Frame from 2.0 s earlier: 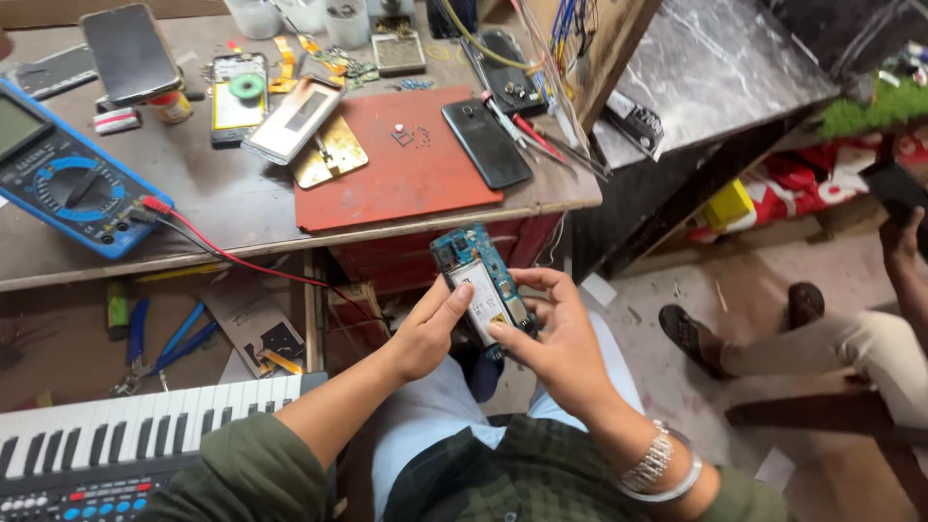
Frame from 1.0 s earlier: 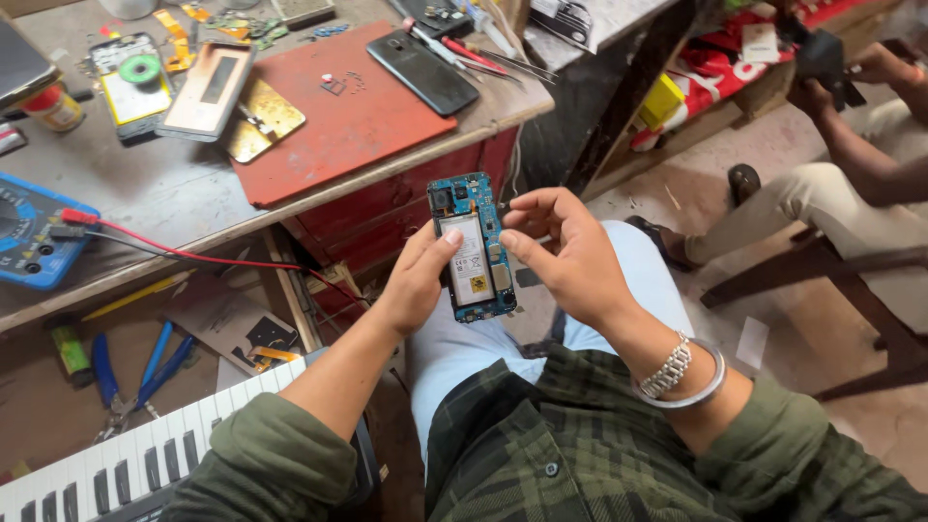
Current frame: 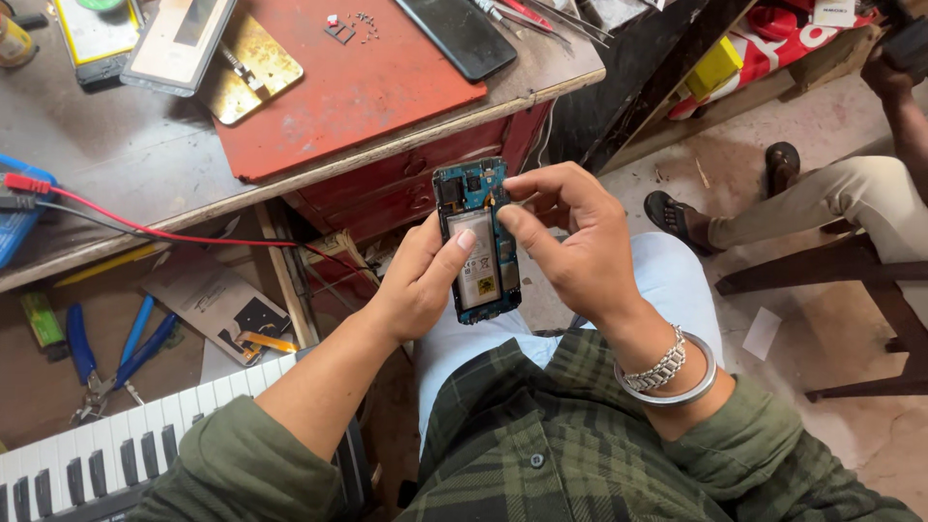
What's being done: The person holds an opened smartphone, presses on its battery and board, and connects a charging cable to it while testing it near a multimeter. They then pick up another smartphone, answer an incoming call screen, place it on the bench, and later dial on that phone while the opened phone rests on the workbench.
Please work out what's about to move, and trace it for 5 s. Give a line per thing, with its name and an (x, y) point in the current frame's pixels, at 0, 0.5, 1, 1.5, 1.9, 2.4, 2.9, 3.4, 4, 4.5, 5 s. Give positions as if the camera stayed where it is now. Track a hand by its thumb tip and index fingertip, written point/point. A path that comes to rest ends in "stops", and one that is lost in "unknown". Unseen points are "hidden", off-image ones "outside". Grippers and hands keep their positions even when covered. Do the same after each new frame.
left hand: (468, 234)/(493, 214) (465, 240)/(491, 218) (469, 244)/(491, 223) (481, 251)/(495, 220) (485, 258)/(507, 219) (476, 262)/(509, 217) (465, 262)/(513, 216) (471, 257)/(510, 213) (486, 257)/(506, 211) (494, 256)/(493, 237) (485, 253)/(499, 238)
right hand: (508, 216)/(513, 191) (507, 213)/(516, 202) (506, 227)/(518, 198) (510, 226)/(533, 199) (508, 237)/(546, 219) (506, 246)/(547, 234) (504, 248)/(544, 228) (502, 240)/(521, 208) (510, 231)/(523, 205) (513, 225)/(518, 208) (512, 213)/(511, 206)

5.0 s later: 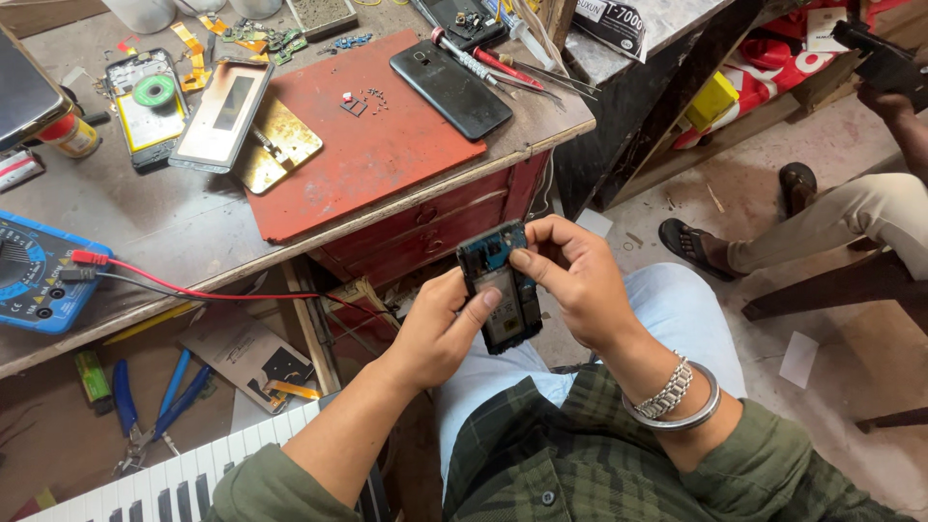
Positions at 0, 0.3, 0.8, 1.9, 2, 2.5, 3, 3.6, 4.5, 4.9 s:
opened smartphone with blue board and white battery: (500, 286) (494, 286) (496, 290) (504, 299) stops
left hand: (494, 293)/(506, 278) (480, 279)/(504, 263) (487, 281)/(507, 266) (482, 279)/(509, 262) (482, 279)/(510, 263) (475, 282)/(509, 264) (482, 285)/(511, 263) (474, 283)/(507, 259) stops

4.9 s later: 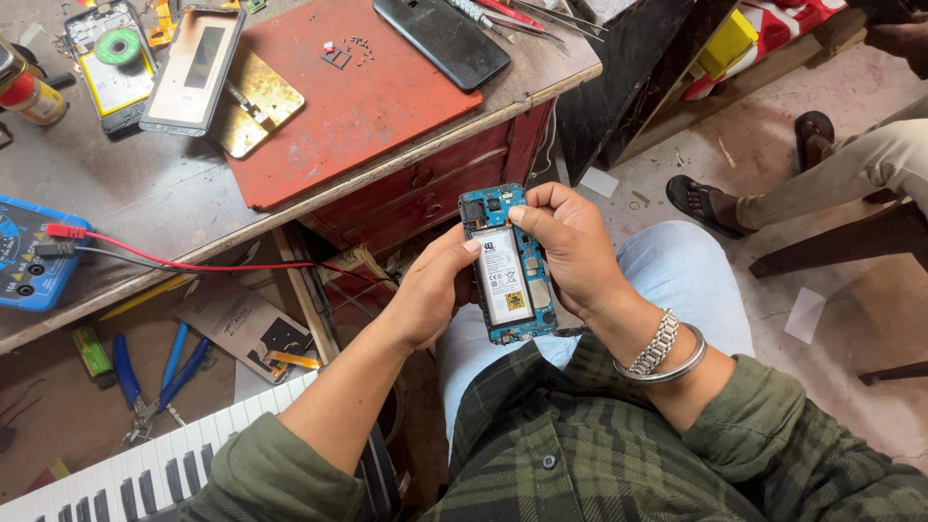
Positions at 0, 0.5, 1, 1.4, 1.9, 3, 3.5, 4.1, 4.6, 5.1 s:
opened smartphone with blue board and white battery: (508, 264) (498, 239) (462, 213) (469, 214) (467, 215) (462, 211) (438, 190) (416, 178) stops
white charging cable: (552, 138) (552, 138) (552, 138) (566, 121) (568, 110) (611, 111) (651, 128) (632, 162) (608, 129) (591, 154)
left hand: (474, 245)/(508, 224) (503, 267)/(505, 221) (465, 237)/(463, 193) (472, 238)/(473, 197) (471, 238)/(470, 197) (466, 235)/(463, 195) (462, 236)/(442, 178) (461, 235)/(410, 166) (462, 227)/(420, 171) (460, 225)/(418, 171)
right hand: (518, 210)/(520, 210) (525, 192)/(519, 188) (558, 126)/(559, 95) (539, 73)/(561, 61) (561, 61)/(565, 38) (601, 148)/(616, 146) (690, 186)/(689, 193) (656, 141)/(661, 89) (537, 224)/(532, 199) (505, 246)/(503, 218)

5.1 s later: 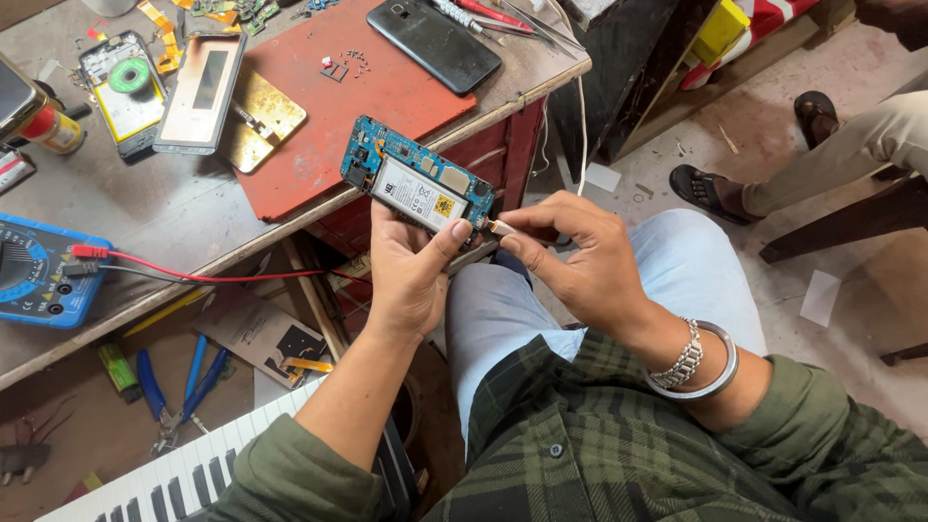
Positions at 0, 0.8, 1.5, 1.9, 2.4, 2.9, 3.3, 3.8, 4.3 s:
opened smartphone with blue board and white battery: (418, 180) (418, 181) (417, 184) (415, 189) (420, 179) (416, 171) (412, 168) (391, 161) (369, 148)
white charging cable: (583, 152) (570, 145) (583, 145) (599, 142) (582, 135) (391, 249) stops
left hand: (463, 227)/(420, 176) (464, 227)/(419, 175) (475, 230)/(419, 178) (479, 230)/(421, 183) (466, 213)/(416, 160) (445, 193)/(423, 156) (426, 181)/(417, 156) (404, 175)/(395, 152) (390, 166)/(376, 132)
right hand: (508, 245)/(505, 218) (514, 232)/(502, 240) (513, 233)/(502, 239) (513, 232)/(504, 240) (522, 206)/(508, 196) (565, 170)/(563, 172) (558, 181)/(558, 187) (554, 161)/(552, 170) (393, 106)/(392, 36)

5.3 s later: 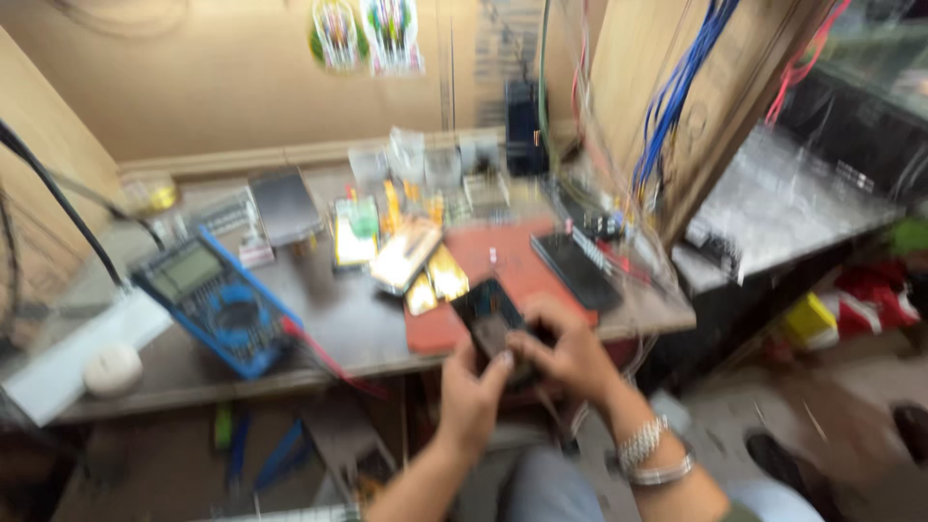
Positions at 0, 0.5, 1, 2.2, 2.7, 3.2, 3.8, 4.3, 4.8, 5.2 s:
opened smartphone with blue board and white battery: (493, 326) (511, 327) (513, 327) (515, 328) (515, 329) (514, 327) (532, 343) stops
left hand: (505, 358)/(506, 338) (505, 355)/(502, 326) (507, 355)/(504, 328) (509, 357)/(506, 329) (508, 358)/(506, 329) (508, 358)/(506, 328) (523, 371)/(520, 340) stops
right hand: (514, 344)/(525, 328) (525, 332)/(522, 321) (534, 323)/(523, 323) (538, 321)/(531, 332) (539, 321)/(530, 331) (539, 322)/(525, 328) (548, 310)/(527, 307) (551, 312)/(530, 308) stops

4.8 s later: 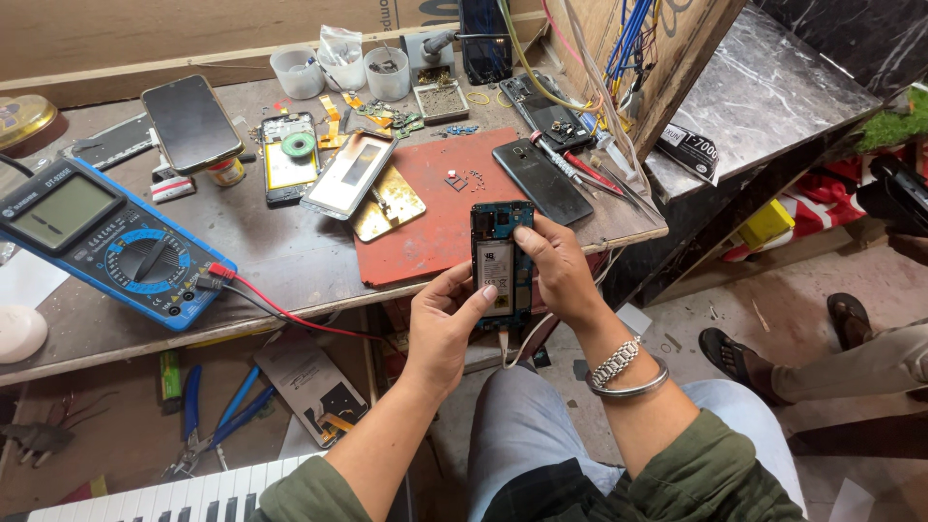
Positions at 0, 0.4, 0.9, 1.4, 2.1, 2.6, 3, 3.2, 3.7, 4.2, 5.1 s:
right hand: (520, 232)/(497, 227) (521, 234)/(498, 230) (521, 233)/(498, 230) (517, 234)/(496, 235) (507, 239)/(496, 221) (500, 233)/(491, 219) (502, 236)/(491, 217) (506, 242)/(494, 219) (513, 274)/(534, 216) (504, 284)/(513, 246) (511, 283)/(521, 246)

